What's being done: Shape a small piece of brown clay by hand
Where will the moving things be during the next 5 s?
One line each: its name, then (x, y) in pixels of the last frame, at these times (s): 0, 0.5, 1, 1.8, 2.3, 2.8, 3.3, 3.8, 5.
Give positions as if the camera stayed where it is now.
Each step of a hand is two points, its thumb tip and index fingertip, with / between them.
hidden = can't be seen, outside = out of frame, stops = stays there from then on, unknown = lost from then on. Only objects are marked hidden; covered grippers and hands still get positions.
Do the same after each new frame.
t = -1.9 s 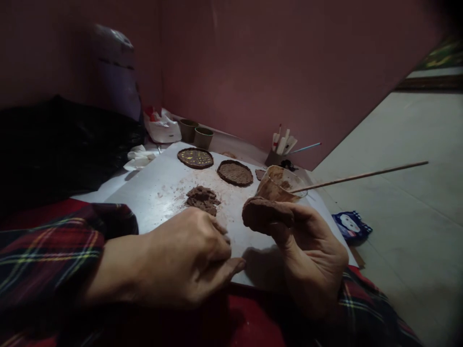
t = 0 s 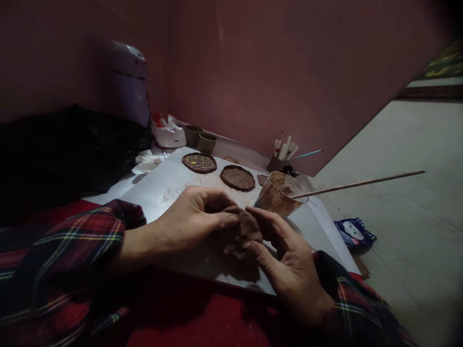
flattened piece of brown clay: (242, 231) (241, 221) (237, 216) (237, 218) (240, 216) (239, 220) (244, 219) (240, 220) (241, 220)
left hand: (248, 217)/(244, 218) (248, 227)/(253, 216) (243, 221)/(247, 220) (233, 228)/(243, 220) (230, 215)/(245, 193) (231, 220)/(254, 204) (232, 219)/(246, 204) (223, 225)/(245, 211) (220, 219)/(245, 206)
right hand: (244, 242)/(247, 212) (245, 237)/(249, 213) (250, 230)/(249, 215) (248, 228)/(243, 215) (252, 231)/(251, 211) (247, 233)/(240, 225) (252, 232)/(245, 220) (242, 235)/(241, 223) (247, 232)/(241, 221)

